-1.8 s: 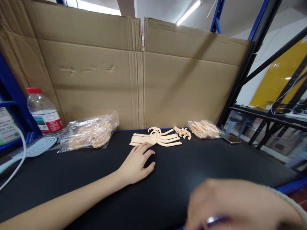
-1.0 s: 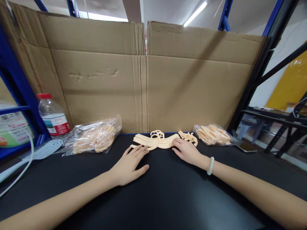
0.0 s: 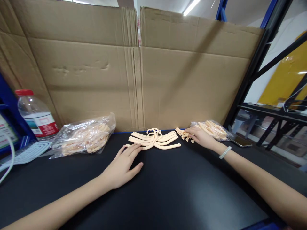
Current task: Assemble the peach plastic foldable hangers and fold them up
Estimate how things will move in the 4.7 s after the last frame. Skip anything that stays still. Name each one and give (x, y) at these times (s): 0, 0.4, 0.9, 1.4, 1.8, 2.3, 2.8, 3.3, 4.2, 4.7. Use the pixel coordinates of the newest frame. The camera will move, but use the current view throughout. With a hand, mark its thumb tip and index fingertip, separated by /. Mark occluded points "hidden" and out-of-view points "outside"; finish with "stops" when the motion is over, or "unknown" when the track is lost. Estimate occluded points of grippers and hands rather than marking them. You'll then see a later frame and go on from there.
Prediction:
peach plastic hanger body: (154, 144) (154, 145) (152, 149) (152, 144) (153, 144) (152, 144) (150, 142) (148, 144) (150, 145) (149, 142)
peach notched hanger end piece: hidden (187, 132) (190, 124) (177, 130) (176, 139) (172, 149) (181, 136) (182, 140) stops
left hand: (141, 163)/(144, 149) (140, 161)/(143, 149) (138, 156)/(145, 153) (138, 156)/(146, 154) stops
right hand: (189, 135)/(183, 134) (188, 134)/(184, 134) (195, 122)/(194, 123) (186, 134)/(185, 127) (181, 143)/(179, 136) (177, 148)/(178, 147) (179, 145)/(178, 144) (179, 145)/(182, 146) (175, 149)/(181, 149) (175, 148)/(181, 146)

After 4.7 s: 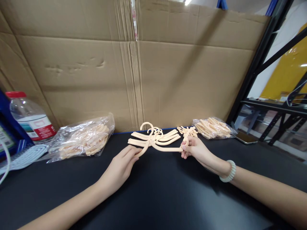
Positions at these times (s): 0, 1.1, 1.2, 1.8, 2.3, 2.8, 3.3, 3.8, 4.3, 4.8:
peach plastic hanger body: (150, 142) (152, 160) (152, 165) (151, 162) stops
peach notched hanger end piece: (186, 141) (194, 159) (195, 159) stops
left hand: (137, 156)/(144, 155) (132, 168)/(138, 170) (132, 170)/(138, 173) (135, 166)/(135, 167) (131, 152)/(132, 151) (131, 152)/(132, 151) (131, 152)/(133, 148) (132, 149)/(136, 143) (130, 147)/(134, 142) (130, 147)/(134, 143)
right hand: (177, 148)/(184, 146) (195, 157)/(195, 157) (195, 158)/(196, 158) (195, 158)/(197, 156) (195, 159)/(198, 157) (195, 160)/(199, 157) (194, 128)/(197, 132) (194, 128)/(196, 132) (194, 129)/(192, 131) (189, 134)/(186, 132)

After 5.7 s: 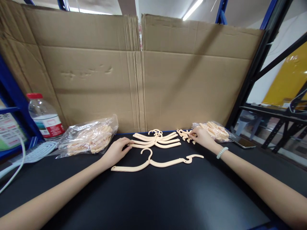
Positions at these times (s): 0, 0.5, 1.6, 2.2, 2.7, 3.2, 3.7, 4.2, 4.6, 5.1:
peach plastic hanger body: (155, 143) (155, 138) (156, 137) (157, 137) (157, 138) (154, 139) (152, 137) (146, 138) (151, 167) (150, 166)
peach notched hanger end piece: (190, 134) (196, 125) (190, 133) (188, 136) (188, 135) (189, 134) (187, 133) (186, 138) (193, 158) (192, 160)
left hand: (132, 146)/(135, 146) (132, 143)/(132, 144) (133, 148)/(125, 149) (133, 148)/(125, 149) (133, 148)/(125, 149) (135, 149)/(128, 152) (133, 151)/(134, 153) (124, 151)/(122, 155) (119, 176)/(120, 181) (116, 176)/(122, 175)
right hand: (190, 134)/(190, 137) (199, 120)/(200, 123) (183, 140)/(185, 140) (183, 141)/(186, 143) (181, 142)/(186, 142) (180, 141)/(185, 141) (182, 138)/(180, 138) (188, 136)/(186, 137) (194, 157)/(195, 156) (192, 161)/(195, 158)

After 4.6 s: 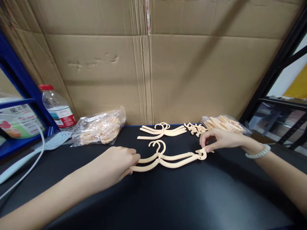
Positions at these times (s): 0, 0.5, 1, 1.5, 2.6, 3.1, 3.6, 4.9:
peach plastic hanger body: (159, 160) (159, 158) (166, 153) (164, 149) (164, 149) (162, 150) stops
left hand: (128, 167)/(129, 171) (125, 167)/(131, 166) (136, 154)/(139, 159) (135, 153)/(137, 156) (138, 155)/(135, 156) (134, 154)/(133, 155) (137, 152)/(134, 150) (138, 148)/(134, 151)
right hand: (205, 152)/(205, 151) (202, 155)/(205, 153) (209, 154)/(211, 151) (204, 150)/(209, 148) (206, 150)/(209, 150) (203, 149)/(206, 148) (202, 143)/(205, 146) (200, 131)/(200, 133)

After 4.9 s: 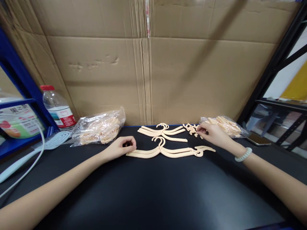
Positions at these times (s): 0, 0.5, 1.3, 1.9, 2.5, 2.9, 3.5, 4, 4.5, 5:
peach plastic hanger body: (163, 134) (163, 134) (163, 134) (165, 130) (158, 129) (159, 132) (161, 131) (163, 132) (161, 130) (160, 129)
peach notched hanger end piece: hidden hidden hidden hidden hidden hidden hidden (194, 130) (195, 124) (187, 123)
left hand: (137, 148)/(133, 150) (137, 147)/(133, 150) (139, 144)/(135, 146) (133, 138)/(133, 138) (140, 141)/(140, 129) (142, 145)/(147, 141) (143, 144)/(146, 145) stops
right hand: (198, 131)/(198, 133) (195, 134)/(193, 136) (184, 140)/(183, 142) (189, 131)/(190, 131) (193, 130)/(195, 129) (191, 134)/(197, 134) (204, 117)/(203, 124) (194, 133)/(190, 132) (200, 121)/(200, 122) (193, 126)/(193, 128)

